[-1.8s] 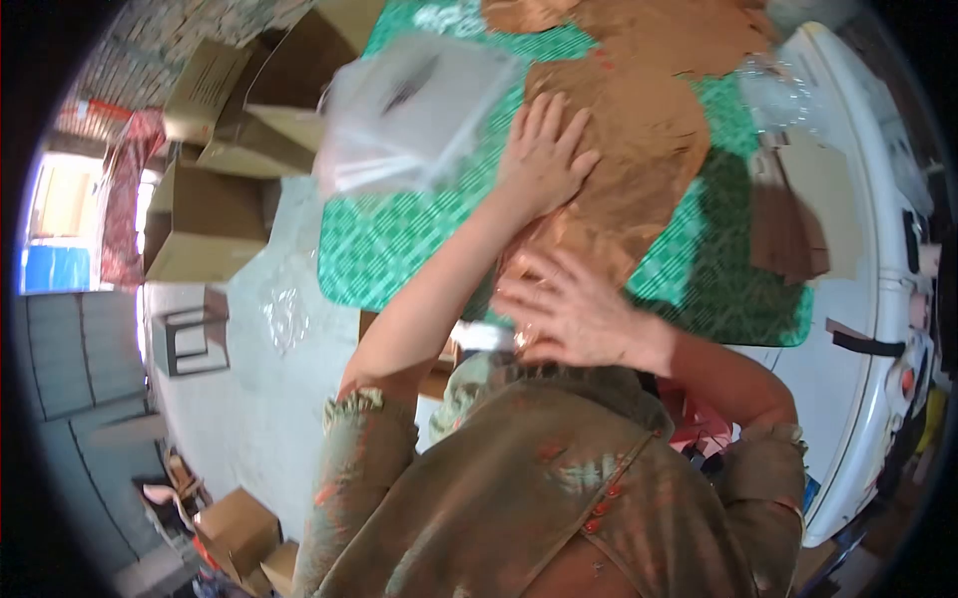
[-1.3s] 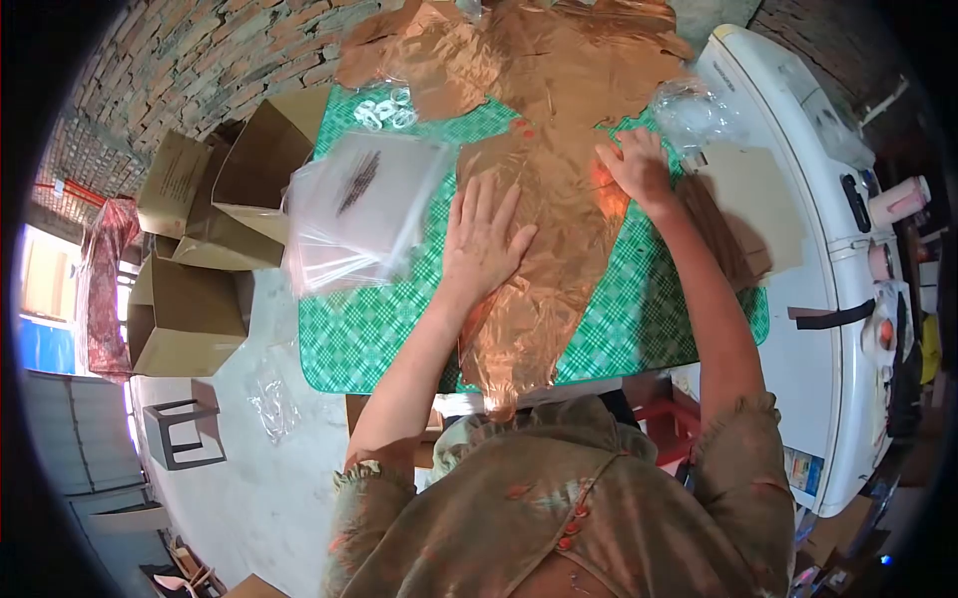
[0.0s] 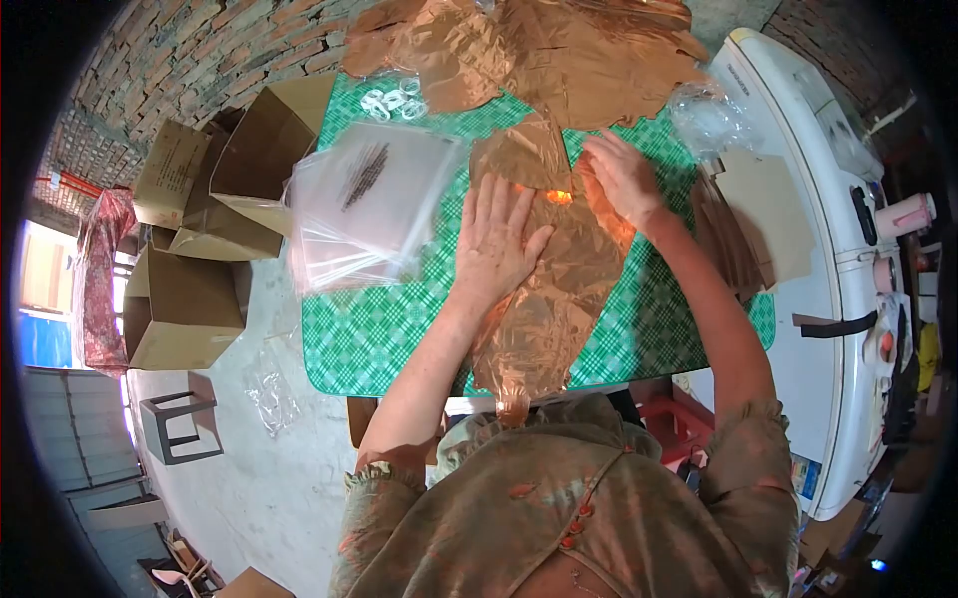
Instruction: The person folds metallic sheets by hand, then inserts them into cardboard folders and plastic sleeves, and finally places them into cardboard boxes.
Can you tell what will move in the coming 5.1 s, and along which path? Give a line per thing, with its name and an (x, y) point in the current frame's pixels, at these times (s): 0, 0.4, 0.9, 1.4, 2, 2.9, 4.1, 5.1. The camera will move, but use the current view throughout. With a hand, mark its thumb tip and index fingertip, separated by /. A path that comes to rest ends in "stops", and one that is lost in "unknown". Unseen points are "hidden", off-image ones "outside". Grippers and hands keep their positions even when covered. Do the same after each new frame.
copper metallic foil sheet: (552, 254) (553, 253) (552, 255) (552, 255) (552, 255) (555, 254) (556, 259) (534, 264)
right hand: (593, 157)/(586, 140) (566, 177)/(557, 145) (552, 185)/(547, 147) unknown

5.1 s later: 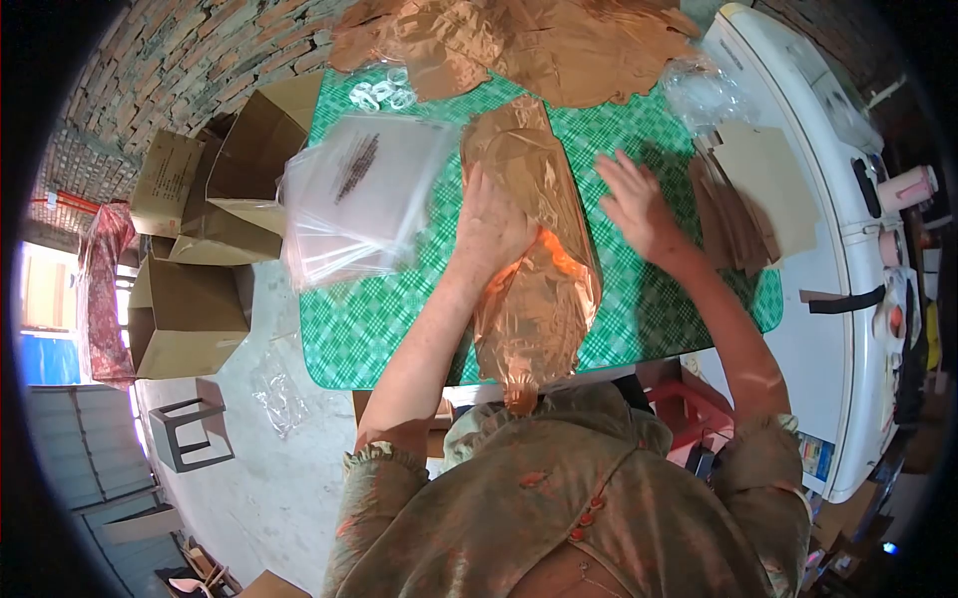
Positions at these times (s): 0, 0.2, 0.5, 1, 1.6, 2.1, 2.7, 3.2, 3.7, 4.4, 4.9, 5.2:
left hand: (530, 216)/(516, 182) (540, 208)/(531, 164) (539, 208)/(535, 165) (535, 206)/(534, 167) (520, 194)/(515, 153) (480, 161)/(452, 121) (536, 189)/(532, 151) (539, 195)/(535, 154) stops
right hand: (601, 196)/(599, 162) (582, 217)/(579, 171) (563, 219)/(561, 169) (555, 223)/(553, 173) (548, 235)/(545, 181) (544, 235)/(531, 186) (545, 235)/(540, 193) (560, 327)/(545, 270) (575, 313)/(566, 260) (538, 146)/(543, 112) (534, 147)/(527, 118) (528, 338)/(496, 318)

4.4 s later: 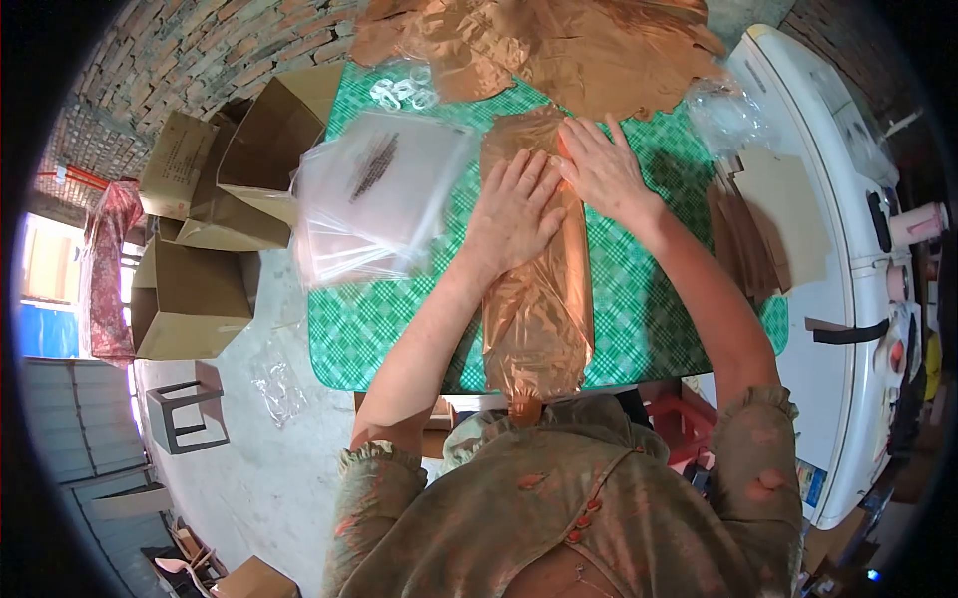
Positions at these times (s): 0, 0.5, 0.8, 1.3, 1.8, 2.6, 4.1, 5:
right hand: (560, 158)/(567, 124) (556, 159)/(550, 129) (546, 363)/(516, 342) outside outside (514, 405)/(475, 349) (566, 368)/(557, 356) (600, 334)/(574, 290)

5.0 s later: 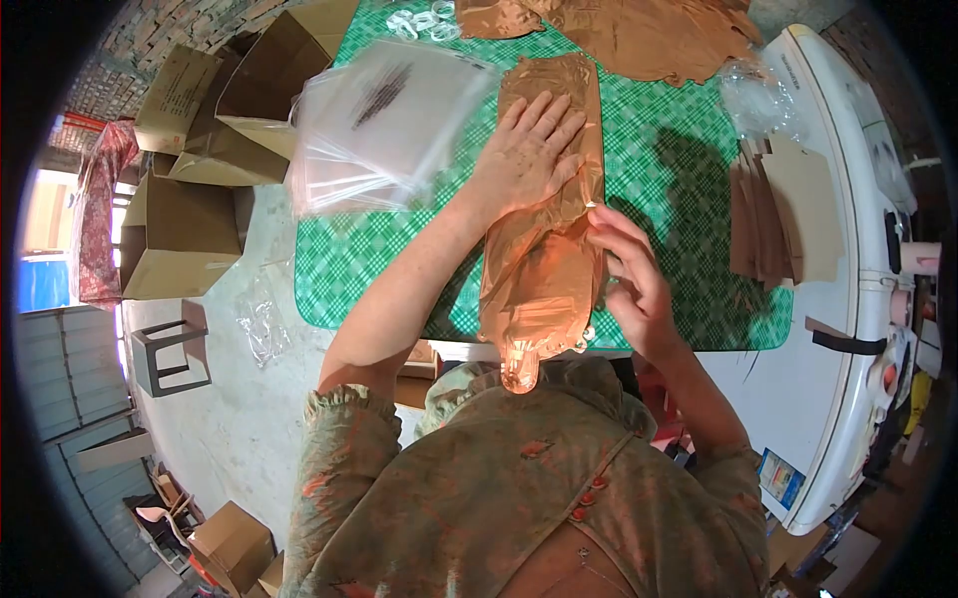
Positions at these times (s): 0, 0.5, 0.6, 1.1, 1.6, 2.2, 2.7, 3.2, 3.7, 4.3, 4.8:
copper metallic foil sheet: (545, 212) (544, 206) (544, 205) (553, 262) (558, 264) (585, 165) (576, 165) stops
right hand: (610, 291)/(589, 240) (575, 243)/(554, 219) (575, 246)/(555, 221) (585, 301)/(562, 272) (583, 307)/(565, 277) (604, 187)/(588, 193) (600, 176)/(581, 179) (594, 169)/(582, 179) (590, 171)/(578, 186) (589, 169)/(576, 183) (629, 230)/(645, 200)

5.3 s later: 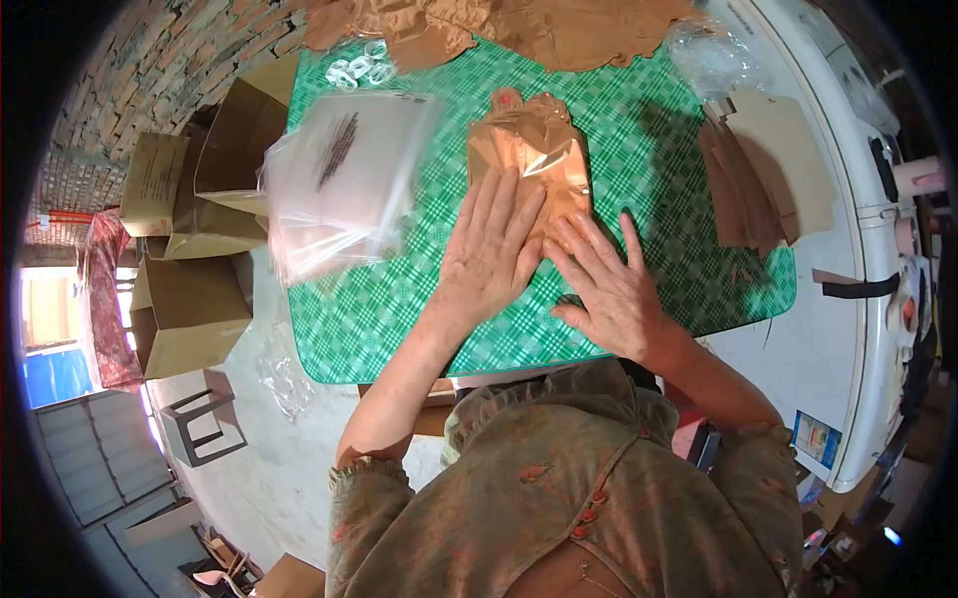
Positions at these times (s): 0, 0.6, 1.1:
left hand: (538, 240)/(537, 186) (551, 250)/(544, 188) (568, 254)/(555, 194)
right hand: (555, 312)/(553, 246) (554, 306)/(554, 249) (584, 259)/(587, 208)

